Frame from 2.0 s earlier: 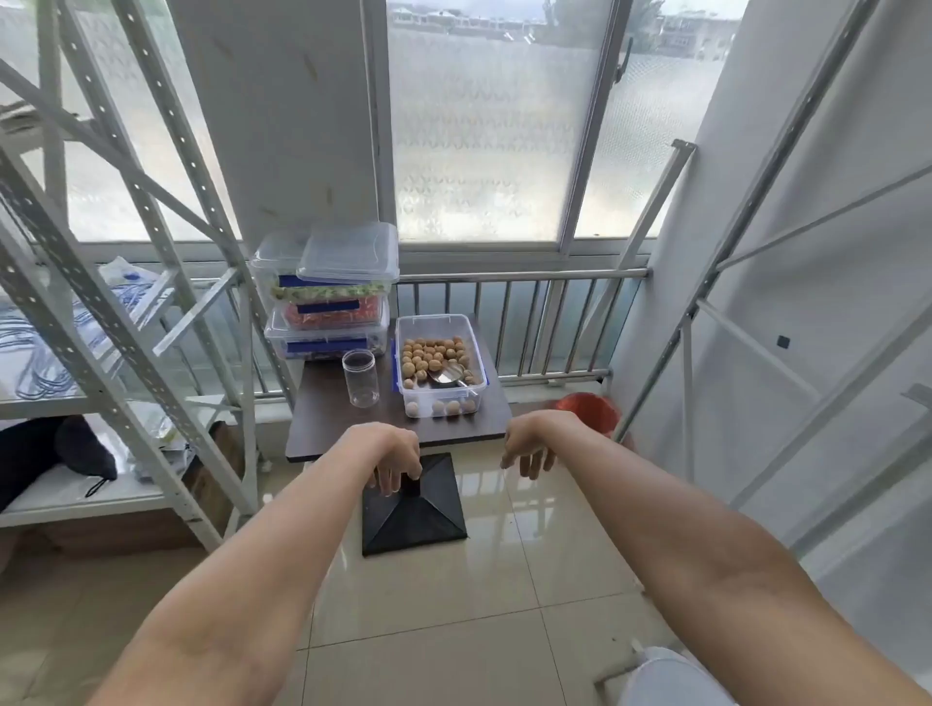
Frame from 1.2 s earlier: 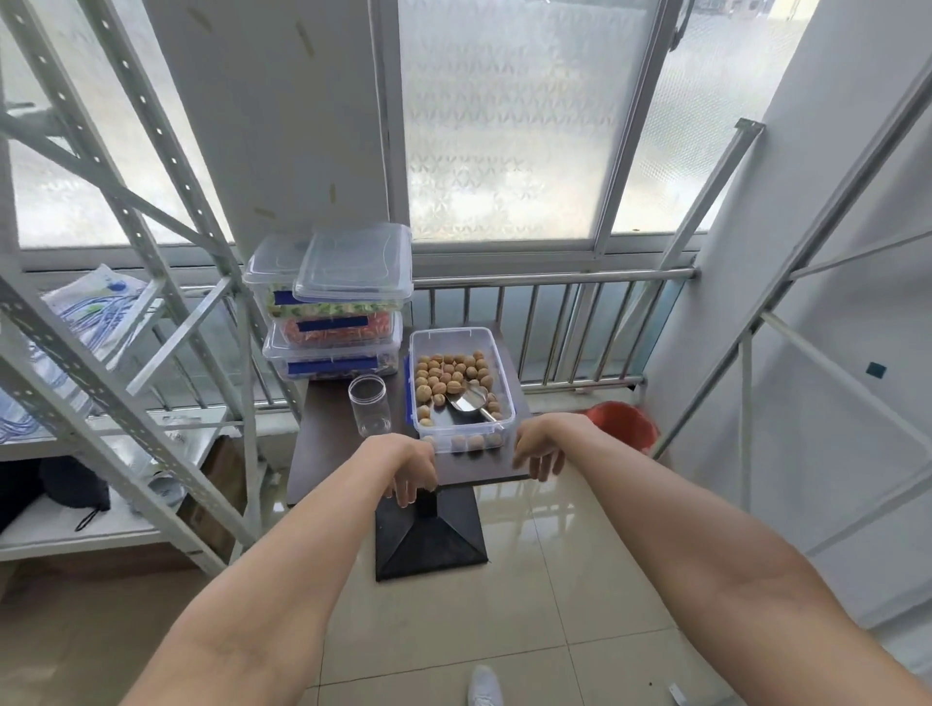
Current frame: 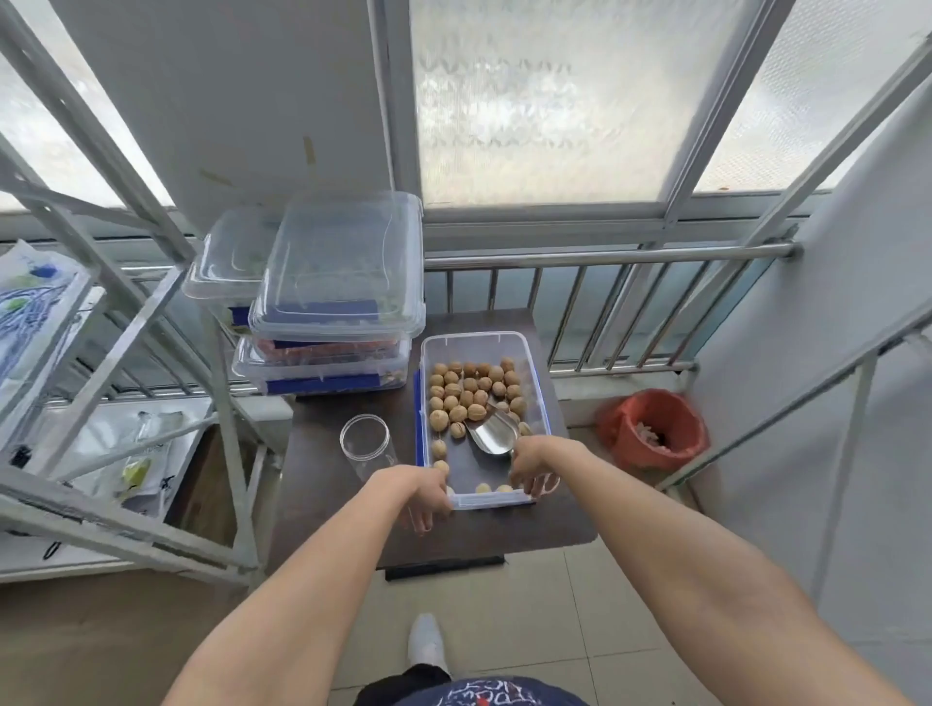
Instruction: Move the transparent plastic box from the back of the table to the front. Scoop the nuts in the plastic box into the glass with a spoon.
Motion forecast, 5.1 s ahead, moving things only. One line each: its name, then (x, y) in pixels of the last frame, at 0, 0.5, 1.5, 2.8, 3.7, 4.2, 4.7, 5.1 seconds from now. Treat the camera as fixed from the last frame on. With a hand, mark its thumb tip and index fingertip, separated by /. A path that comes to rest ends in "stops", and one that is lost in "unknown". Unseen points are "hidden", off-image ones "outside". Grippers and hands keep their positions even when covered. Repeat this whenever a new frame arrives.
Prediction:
metal scoop: (494, 434) (494, 435) (496, 429) (471, 386) (421, 408) (427, 412) (480, 428) (484, 466)
left hand: (444, 513)/(436, 518) (440, 481)/(431, 491) (428, 453)/(414, 455) (437, 453)/(396, 435) (349, 463)/(333, 441) (370, 473)/(360, 456) (399, 481)/(399, 485) (421, 465)/(419, 477)
right hand: (516, 482)/(523, 487) (506, 451)/(515, 451) (489, 447)/(510, 451) (466, 408)/(483, 426) (449, 432)/(469, 428) (448, 431)/(467, 414) (490, 446)/(520, 437) (491, 485)/(518, 476)

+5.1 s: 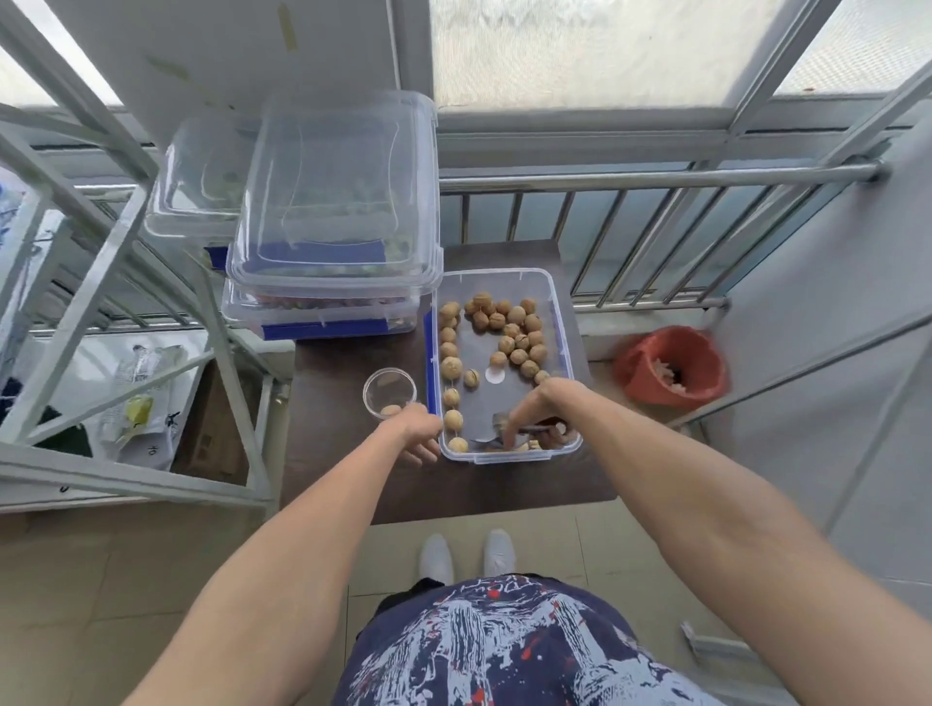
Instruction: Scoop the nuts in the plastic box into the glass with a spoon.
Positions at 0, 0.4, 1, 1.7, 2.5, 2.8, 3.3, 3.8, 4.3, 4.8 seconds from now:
metal scoop: (504, 426) (479, 410) (480, 386) (469, 326) (491, 339) (464, 369) (433, 389) (437, 371) (517, 420) (527, 393)
left hand: (437, 428)/(434, 437) (440, 399)/(434, 419) (435, 404)/(435, 426) (431, 421)/(446, 435) (376, 443)/(382, 453) (376, 427)/(373, 446) (371, 433)/(372, 447) (371, 420)/(364, 433) (409, 433)/(409, 442) (428, 442)/(445, 431)
right hand: (515, 456)/(544, 445) (490, 440)/(516, 435) (476, 420)/(501, 427) (453, 348)/(471, 368) (505, 381)/(527, 388) (504, 408)/(526, 399) (472, 411)/(497, 396) (466, 403)/(502, 384) (512, 435)/(538, 433) (507, 403)/(524, 414)

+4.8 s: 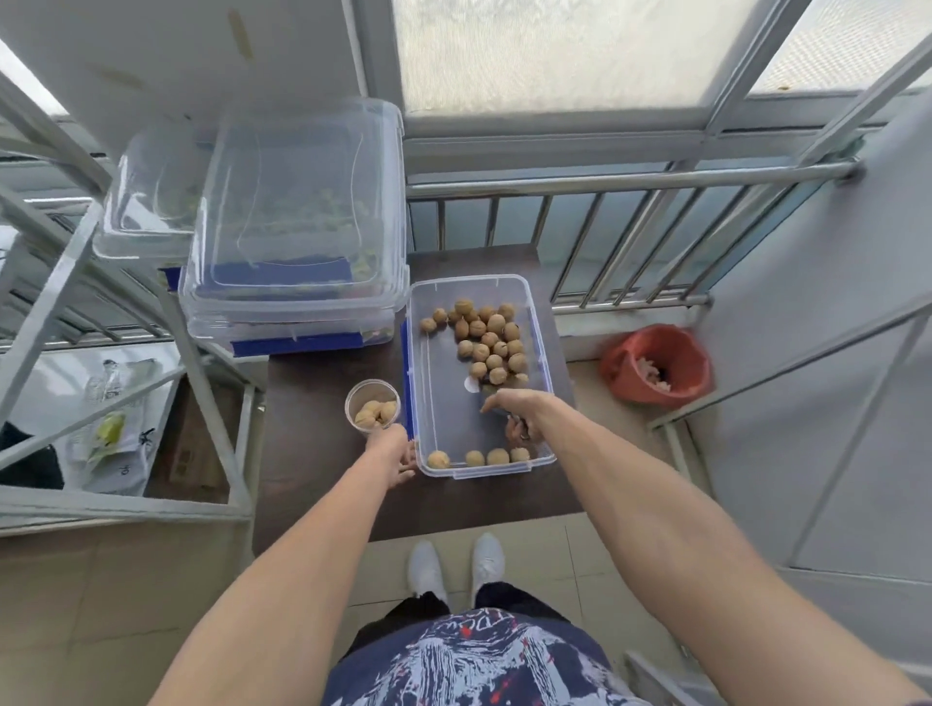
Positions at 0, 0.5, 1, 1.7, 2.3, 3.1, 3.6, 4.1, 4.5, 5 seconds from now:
metal scoop: (504, 406) (472, 328) (494, 328) (481, 330) (423, 402) (418, 389) (486, 430) (511, 419) (510, 371) (499, 341)
left hand: (403, 461)/(421, 448) (390, 482)/(412, 466) (380, 470)/(379, 476) (345, 463)/(344, 466) (342, 452)/(334, 447) (343, 440)/(339, 438) (402, 446)/(399, 437) (411, 424)/(404, 426) (409, 461)/(421, 451) (395, 487)/(407, 465)
right hand: (484, 417)/(501, 428) (453, 356)/(469, 361) (486, 373)/(507, 382) (490, 375)/(521, 387) (448, 439)/(488, 424) (449, 416)/(473, 379) (477, 449)/(505, 447) (488, 439)/(501, 444) (485, 395)/(505, 407) (480, 366)/(502, 379)

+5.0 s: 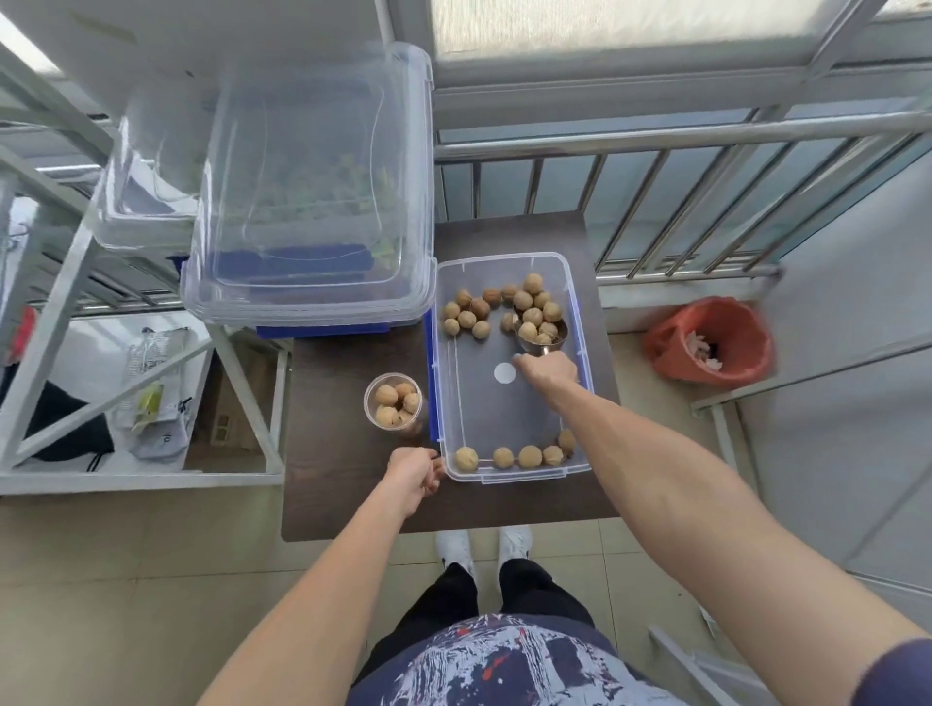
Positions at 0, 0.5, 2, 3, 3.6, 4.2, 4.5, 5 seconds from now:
metal scoop: (537, 330) (547, 343) (432, 383) (414, 357) (418, 389) (548, 394) stops
left hand: (422, 485)/(435, 459) (396, 461)/(404, 463) (370, 434)/(372, 418) (381, 451)/(383, 433) (382, 459)/(385, 437) (417, 452)/(423, 441) (435, 452)/(433, 442) (444, 463)/(436, 462)
right hand: (515, 358)/(538, 371) (536, 397)/(559, 411) (439, 441)/(463, 385) (435, 447)/(451, 407) (461, 474)/(469, 453) (534, 451)/(552, 451) (540, 442)/(557, 446) (553, 442)/(566, 437)

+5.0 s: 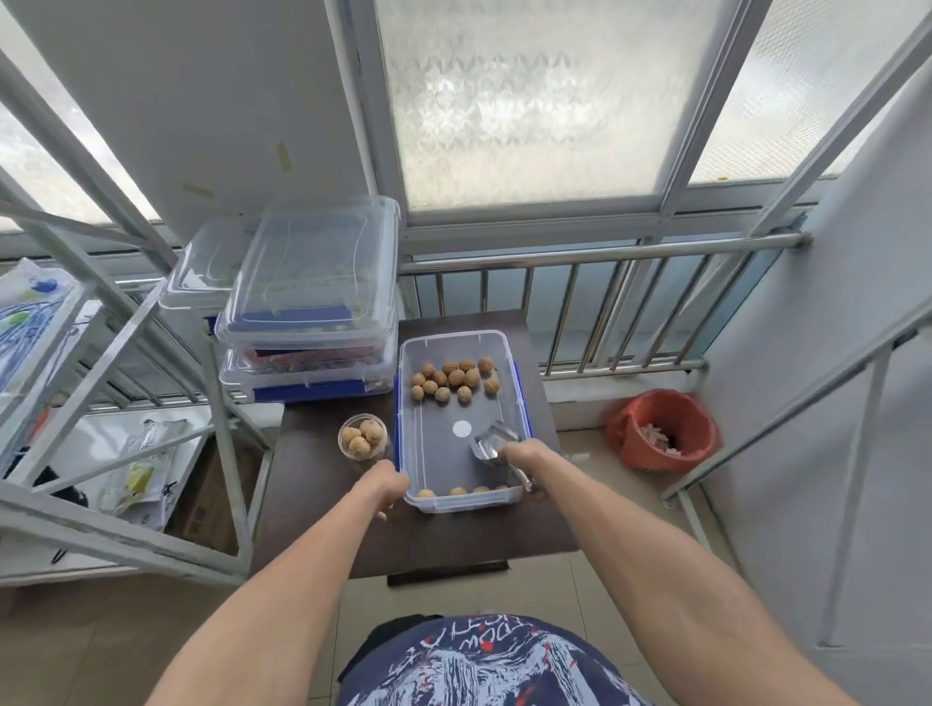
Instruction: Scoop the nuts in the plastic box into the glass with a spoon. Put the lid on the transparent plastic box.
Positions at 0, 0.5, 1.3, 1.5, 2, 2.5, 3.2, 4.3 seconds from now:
transparent plastic lid: (312, 272) (312, 272) (312, 272) (312, 272) (312, 272) (321, 270) (472, 362) (461, 408)
left hand: (403, 484)/(397, 489) (358, 537)/(360, 538) (322, 537)/(325, 536) (304, 507)/(305, 513) (201, 365)/(212, 373) (231, 311)/(245, 314) (402, 422)/(390, 405) (435, 446)/(390, 452)
right hand: (494, 462)/(510, 467) (492, 514)/(518, 503) (450, 512)/(465, 477) (438, 485)/(458, 461) (383, 306)/(392, 309) (373, 250)/(393, 273) (541, 362)/(551, 391) (489, 425)/(540, 421)

